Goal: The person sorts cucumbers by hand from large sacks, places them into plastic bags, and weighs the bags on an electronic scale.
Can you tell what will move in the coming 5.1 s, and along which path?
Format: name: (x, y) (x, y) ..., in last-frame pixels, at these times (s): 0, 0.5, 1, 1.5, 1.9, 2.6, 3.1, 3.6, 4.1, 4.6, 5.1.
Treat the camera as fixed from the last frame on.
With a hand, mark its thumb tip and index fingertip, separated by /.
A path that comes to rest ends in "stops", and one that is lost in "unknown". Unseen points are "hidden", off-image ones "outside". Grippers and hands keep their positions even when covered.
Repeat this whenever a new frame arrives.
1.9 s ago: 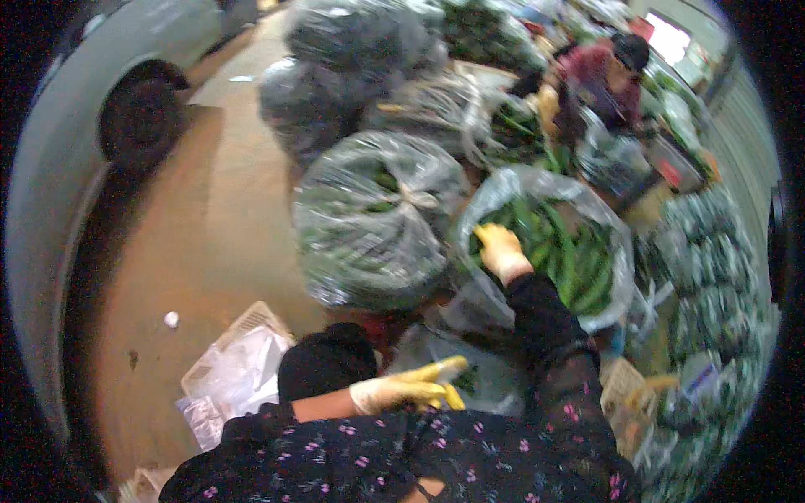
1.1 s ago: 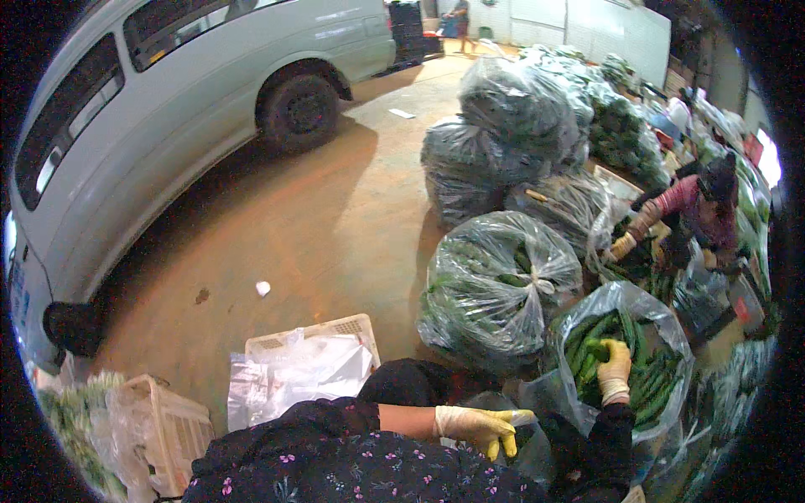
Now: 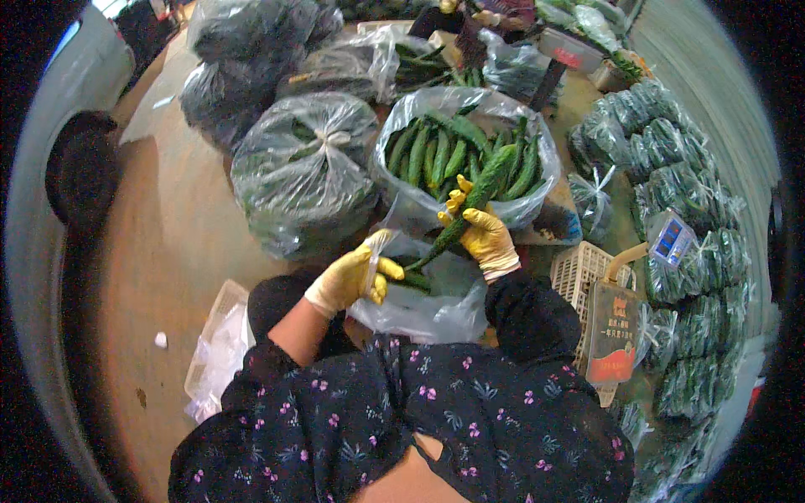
small clear plastic bag of cucumbers: (421, 296) (415, 290) (426, 292) (435, 294) (439, 269) (428, 282) (408, 300) (424, 289) (440, 286) (598, 259) (661, 318)
long green cucumber: (473, 204) (400, 279) (419, 282) (419, 282) hidden hidden hidden hidden hidden hidden hidden
long green cucumber: (463, 132) (463, 132) (463, 132) (463, 132) (454, 121) (444, 145) (414, 220) (412, 278) (437, 280) hidden hidden
left hand: (367, 245)/(392, 234) (362, 243)/(389, 238) (342, 235)/(378, 235) (356, 246)/(388, 237) (369, 242)/(398, 233) (365, 238)/(394, 228) (357, 239)/(388, 230) (369, 240)/(381, 226) (356, 236)/(382, 224) (605, 70)/(627, 102) (711, 215)/(704, 237)
right hand: (469, 212)/(463, 181) (425, 306)/(415, 283) (494, 290)/(501, 285) (494, 261)/(491, 261) (469, 149)/(483, 138) (459, 228)/(444, 212) (425, 279)/(414, 264) (438, 301)/(437, 286) (528, 261)/(526, 263) (698, 253)/(692, 248) (708, 342)/(703, 342)

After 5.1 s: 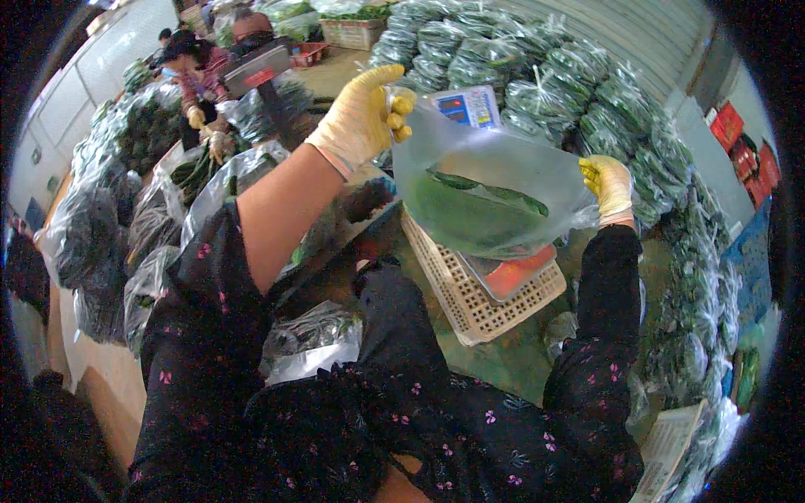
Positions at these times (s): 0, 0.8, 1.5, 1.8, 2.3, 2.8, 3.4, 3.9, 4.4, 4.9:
small clear plastic bag of cucumbers: (488, 195) (506, 226) (504, 225) (504, 225) (504, 225) (504, 225) (504, 225) (515, 228) (507, 226) (507, 230)
left hand: (394, 66)/(412, 91) (461, 177)/(461, 175) (397, 217)/(404, 219) (291, 271)/(301, 269) (225, 288)/(237, 288) (239, 299)/(245, 295) (346, 251)/(353, 248) (462, 219)/(461, 219) (433, 210)/(435, 214) (429, 221)/(428, 228)
right hand: (589, 153)/(585, 158) (563, 216)/(548, 218) (530, 224)/(509, 218) (423, 235)/(410, 233) (289, 270)/(283, 272) (301, 316)/(295, 316) (507, 245)/(524, 216) (467, 283)/(460, 262) (503, 252)/(500, 236) (498, 281)/(492, 264)

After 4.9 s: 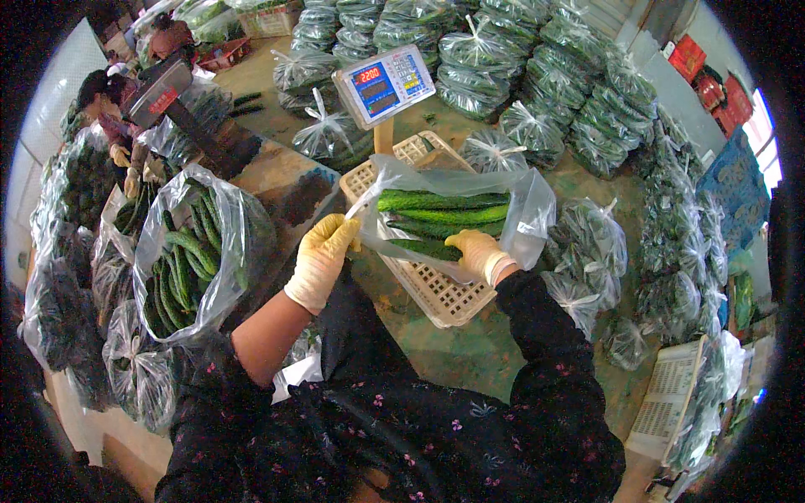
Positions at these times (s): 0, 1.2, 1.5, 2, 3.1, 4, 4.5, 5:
small clear plastic bag of cucumbers: (453, 214) (451, 221) (449, 221) (434, 206) (430, 194) stops
left hand: (356, 225)/(358, 233) (352, 238)/(353, 247) (365, 253)/(368, 247) (365, 235)/(368, 232) unknown
right hand: (458, 262)/(448, 245) (458, 262)/(462, 238) (428, 257)/(420, 225) (418, 254)/(421, 229) (438, 219)/(447, 174) (447, 212)/(442, 177) (448, 218)/(443, 180) (445, 210)/(452, 184)

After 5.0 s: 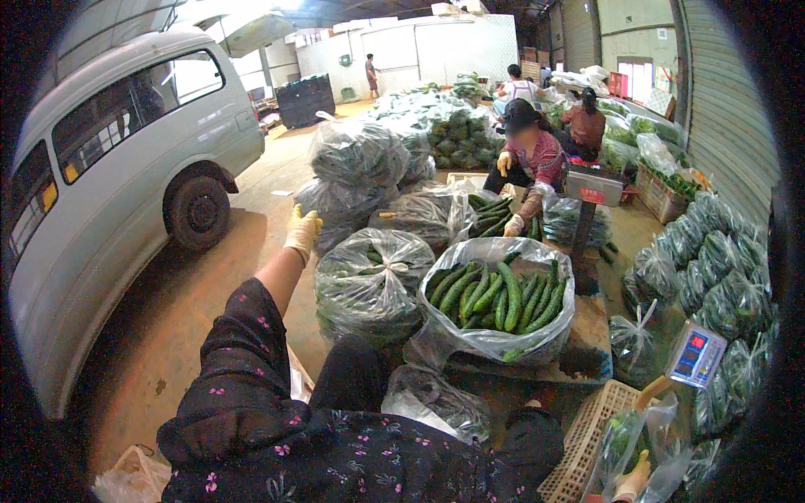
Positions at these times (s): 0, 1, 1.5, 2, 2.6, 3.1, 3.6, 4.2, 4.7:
long green cucumber: hidden (491, 294) (491, 294) (491, 294) (489, 287) (487, 292) (475, 302) (433, 306) (442, 316)
left hand: (315, 210)/(302, 202) (395, 283)/(392, 267) (415, 296)/(412, 283) (437, 311)/(435, 303) (439, 319)/(439, 308) (429, 316)/(431, 312) (441, 320)/(444, 317) (440, 310)/(442, 312) (447, 305)/(454, 309)
right hand: (625, 467)/(646, 457) (628, 470)/(648, 457) (639, 480)/(654, 468) (607, 393)/(613, 388) (464, 323)/(465, 304) (489, 304)/(499, 293) (498, 325)/(484, 324) (431, 345)/(437, 339) (433, 337)/(431, 343)

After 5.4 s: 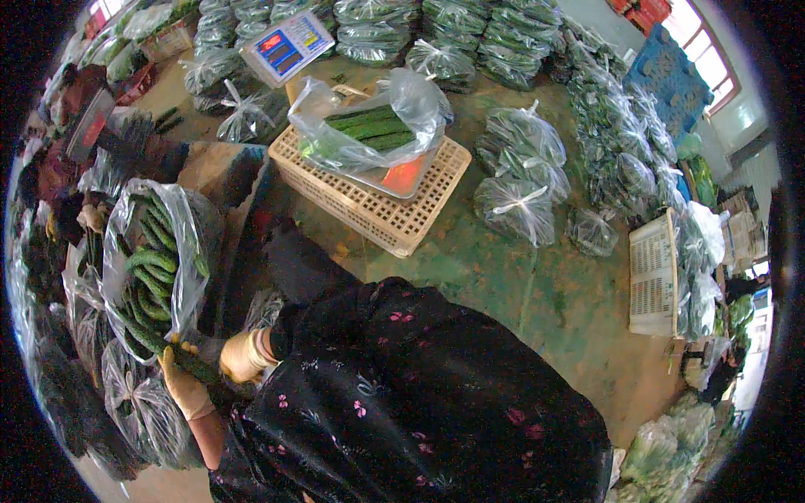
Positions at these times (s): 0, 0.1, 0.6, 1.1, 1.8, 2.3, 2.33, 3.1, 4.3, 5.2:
long green cucumber: (179, 357) (164, 351) (314, 180) (397, 62) (347, 122) (346, 105) (346, 105) hidden hidden hidden
left hand: (168, 349)/(173, 337) (165, 344)/(165, 331) (272, 252)/(255, 209) (319, 118)/(298, 111) (279, 86)/(293, 81) (291, 120)/(292, 105) (288, 124)/(288, 108) (160, 351)/(158, 348) (131, 352)/(136, 341) (136, 353)/(139, 346)
right hand: (239, 379)/(239, 373) (252, 361)/(243, 354) (307, 155)/(290, 152) (382, 93)/(384, 65) (377, 111)/(373, 99) (421, 123)/(416, 106) (415, 124)/(409, 106) (179, 305)/(171, 304) (149, 350)/(133, 341) (161, 342)/(160, 344)

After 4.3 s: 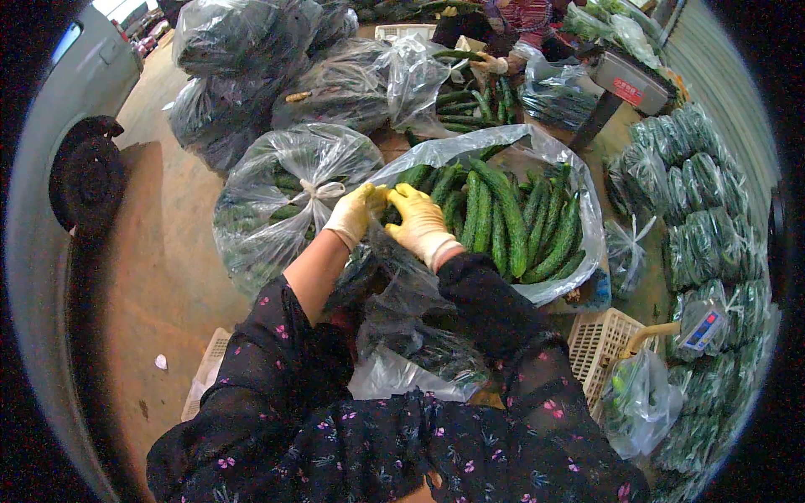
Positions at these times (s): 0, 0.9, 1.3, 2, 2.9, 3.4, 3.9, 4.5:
small clear plastic bag of cucumbers: (639, 402) (639, 402) (639, 402) (639, 402) (639, 402) (637, 410) (665, 437) (648, 427)
pair of green cucumbers: (405, 195) (412, 197) (416, 230) (508, 359) (678, 435) hidden (657, 420) (672, 440)
left hand: (371, 182)/(387, 187) (369, 187)/(379, 189) (355, 183)/(365, 188) (512, 340)/(533, 317) (645, 448)/(655, 414) (637, 412)/(638, 394) (708, 395)/(704, 395) (680, 412)/(679, 407)
right hand: (391, 224)/(393, 193) (402, 235)/(394, 227) (417, 257)/(408, 238) (537, 395)/(545, 374) (624, 451)/(645, 418) (678, 462)/(689, 459) (639, 431)/(654, 413) (660, 448)/(664, 444)

